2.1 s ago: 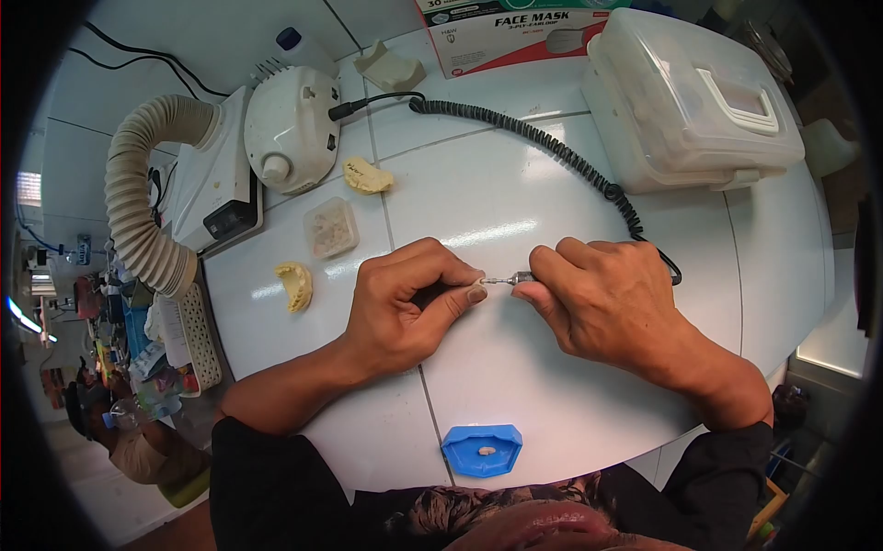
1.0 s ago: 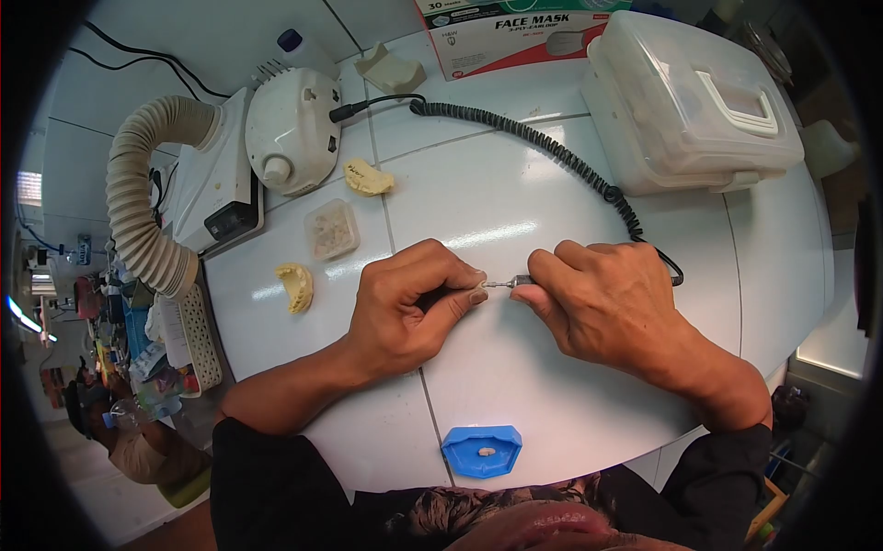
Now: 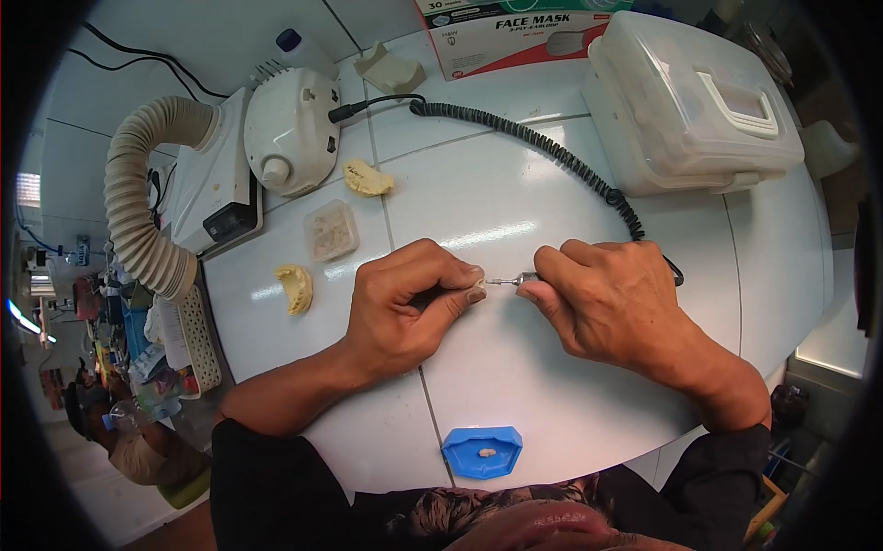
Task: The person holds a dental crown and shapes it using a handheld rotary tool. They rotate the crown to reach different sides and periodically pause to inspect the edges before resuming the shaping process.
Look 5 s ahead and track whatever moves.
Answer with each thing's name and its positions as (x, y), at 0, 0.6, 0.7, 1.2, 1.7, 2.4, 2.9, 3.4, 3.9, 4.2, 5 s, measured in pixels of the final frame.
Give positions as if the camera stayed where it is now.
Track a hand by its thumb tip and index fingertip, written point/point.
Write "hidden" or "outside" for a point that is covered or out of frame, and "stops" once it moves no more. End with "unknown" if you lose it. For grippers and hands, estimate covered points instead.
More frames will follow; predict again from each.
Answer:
small dental crown: (479, 284) (483, 288) (484, 288) (478, 280) (469, 263) (462, 277) (465, 282) (468, 286) (466, 277) (468, 275) (480, 290)
rotary handpiece with coiled cord: (530, 278) (527, 282) (526, 282) (530, 277) (540, 260) (562, 220) (562, 222) (566, 227) (568, 230) (569, 229) (541, 295)
left hand: (470, 294)/(474, 283) (473, 301)/(477, 288) (474, 303)/(478, 288) (474, 290)/(474, 281) (460, 271)/(475, 264) (451, 289)/(461, 281) (444, 285)/(455, 283) (467, 300)/(486, 274) (464, 285)/(485, 262) (465, 289)/(486, 269) (475, 306)/(469, 288)
right hand: (524, 289)/(563, 283) (522, 295)/(561, 287) (521, 296)/(561, 288) (525, 286)/(563, 282) (525, 273)/(571, 271) (539, 236)/(582, 222) (541, 237)/(583, 223) (546, 239)/(586, 229) (552, 242)/(591, 235) (552, 245)/(590, 238) (517, 313)/(573, 301)

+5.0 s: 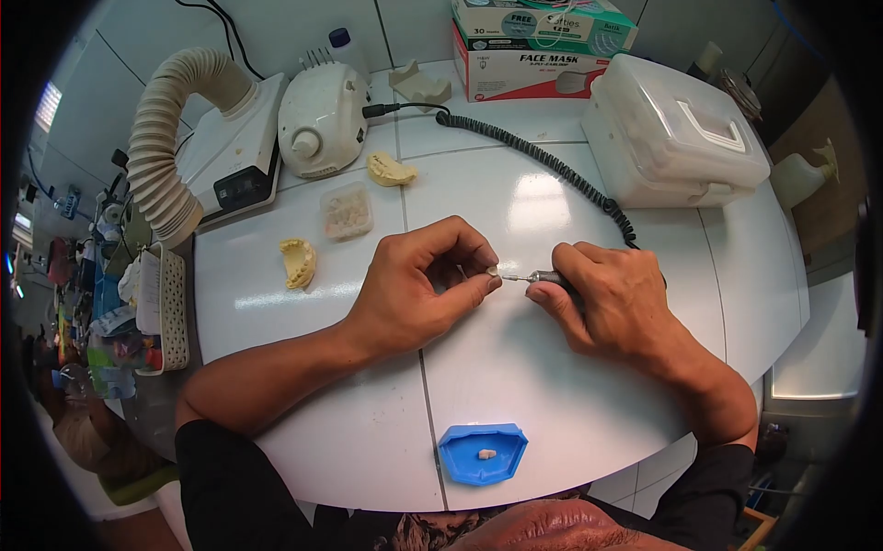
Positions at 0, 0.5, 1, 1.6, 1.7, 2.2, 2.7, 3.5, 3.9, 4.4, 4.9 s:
left hand: (486, 287)/(483, 268) (487, 293)/(486, 276) (488, 297)/(489, 284) stops

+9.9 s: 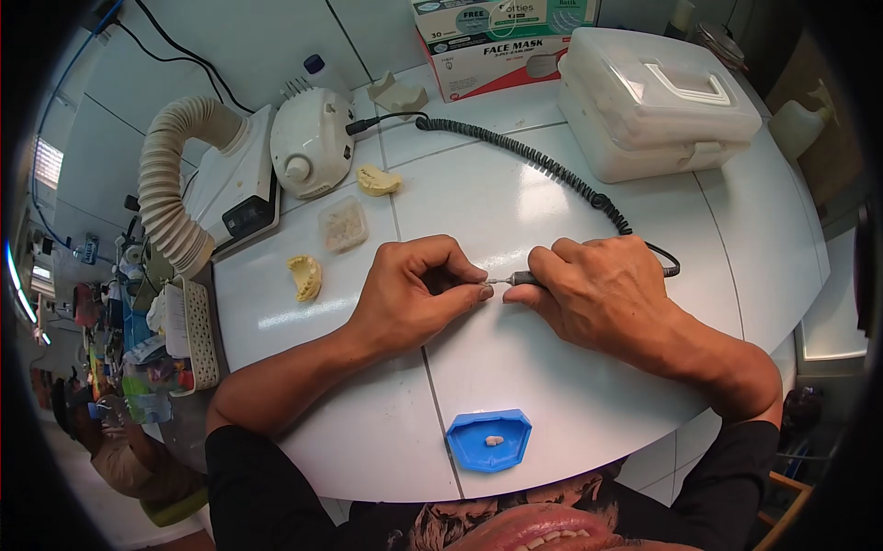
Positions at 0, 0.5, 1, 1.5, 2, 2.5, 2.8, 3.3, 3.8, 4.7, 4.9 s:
rotary handpiece with coiled cord: (524, 278) (526, 279) (524, 277) (526, 279) (527, 278) (525, 280) (547, 258) (551, 240) (549, 239) (558, 235) (557, 236)
left hand: (478, 294)/(474, 286) (481, 294)/(474, 286) (481, 294)/(474, 284) (482, 296)/(475, 286) (479, 295)/(475, 287) (480, 294)/(475, 286) (479, 290)/(476, 276) (476, 284)/(468, 270) (453, 259)/(475, 244) (449, 273)/(472, 261) (448, 268)/(470, 253)
right hand: (514, 299)/(561, 280) (512, 298)/(561, 281) (512, 294)/(560, 280) (512, 297)/(562, 283) (513, 297)/(561, 281) (513, 298)/(560, 281) (528, 271)/(576, 271) (531, 251)/(577, 259) stops

